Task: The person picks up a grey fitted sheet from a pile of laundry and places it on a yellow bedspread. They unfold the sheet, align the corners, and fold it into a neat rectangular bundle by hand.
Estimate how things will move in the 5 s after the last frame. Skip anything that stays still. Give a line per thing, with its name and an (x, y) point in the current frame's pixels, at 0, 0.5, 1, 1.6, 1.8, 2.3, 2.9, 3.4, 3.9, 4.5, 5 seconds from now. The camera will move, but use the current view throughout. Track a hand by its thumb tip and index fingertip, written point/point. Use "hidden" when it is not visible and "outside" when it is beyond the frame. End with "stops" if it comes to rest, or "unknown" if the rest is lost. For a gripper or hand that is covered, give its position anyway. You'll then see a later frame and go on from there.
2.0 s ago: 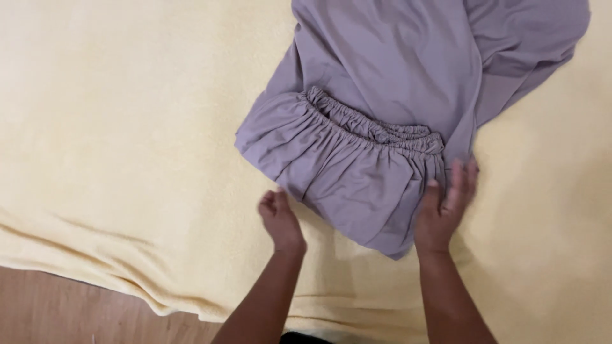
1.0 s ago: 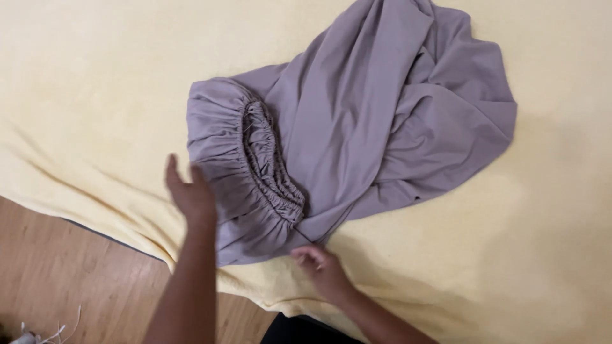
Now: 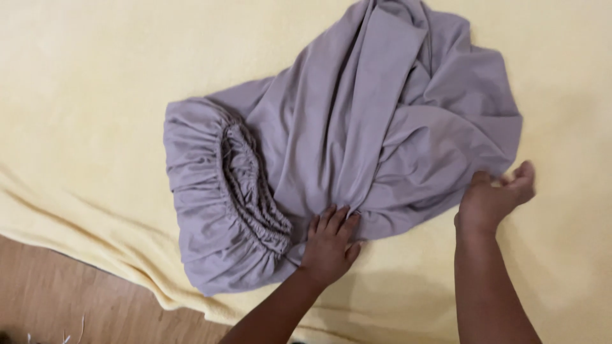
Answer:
grey fitted sheet: (339, 158) (338, 131) (354, 108) (346, 117) (349, 132) (343, 131) (330, 128) (330, 134) (336, 140) (354, 123) (329, 111)
left hand: (358, 247)/(358, 216) (387, 185)/(377, 147) outside (503, 96)/(514, 77) (463, 134)/(479, 101) (398, 135)/(400, 101) (388, 131)/(384, 95) (362, 209)/(363, 183) (438, 113)/(435, 70) (450, 76)/(455, 9) (416, 70)/(427, 58)
right hand: (483, 175)/(521, 162) (413, 130)/(422, 107) (414, 128)/(421, 109) (407, 133)/(416, 113) (405, 136)/(417, 116) (405, 137)/(424, 119) (404, 138)/(416, 119) (461, 175)/(488, 160) (450, 166)/(474, 160) (440, 171)/(466, 169) (451, 138)/(488, 131)

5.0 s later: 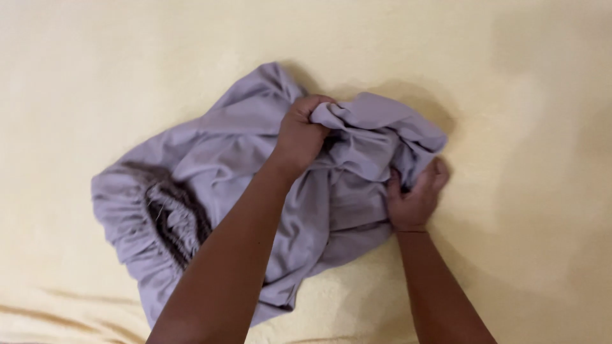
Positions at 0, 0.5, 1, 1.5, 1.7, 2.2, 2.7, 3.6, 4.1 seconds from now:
grey fitted sheet: (263, 186) (207, 216) (189, 230) (219, 217) (215, 207) (217, 210) (200, 213) (145, 251) (173, 256)
left hand: (334, 122)/(340, 109) (153, 161)/(180, 153) (152, 173)/(126, 145) (244, 171)/(219, 149) (240, 165)/(214, 143) (246, 166)/(222, 141) (234, 167)/(192, 146) (145, 236)/(145, 196) (127, 256)/(128, 256)
right hand: (393, 173)/(425, 159) (281, 281)/(262, 259) (257, 238)/(242, 215) (272, 224)/(272, 194) (271, 215)/(269, 188) (266, 257)/(256, 239) (294, 240)/(281, 224) outside/(201, 321) outside

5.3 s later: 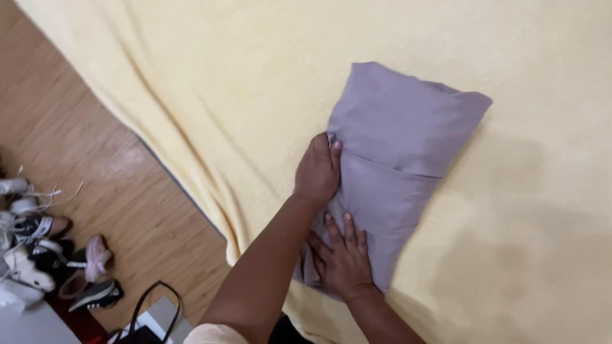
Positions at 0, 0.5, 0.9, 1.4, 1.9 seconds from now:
grey fitted sheet: (382, 172) (368, 177) (368, 167) (377, 163) (369, 176)
left hand: (336, 146)/(327, 140) (313, 223)/(287, 206) (306, 223)/(296, 209) (308, 218)/(297, 204) (311, 200)/(301, 185)
right hand: (316, 256)/(307, 233) (355, 222)/(342, 210) (357, 140)/(355, 109) (368, 104)/(392, 57) (403, 132)/(419, 117)

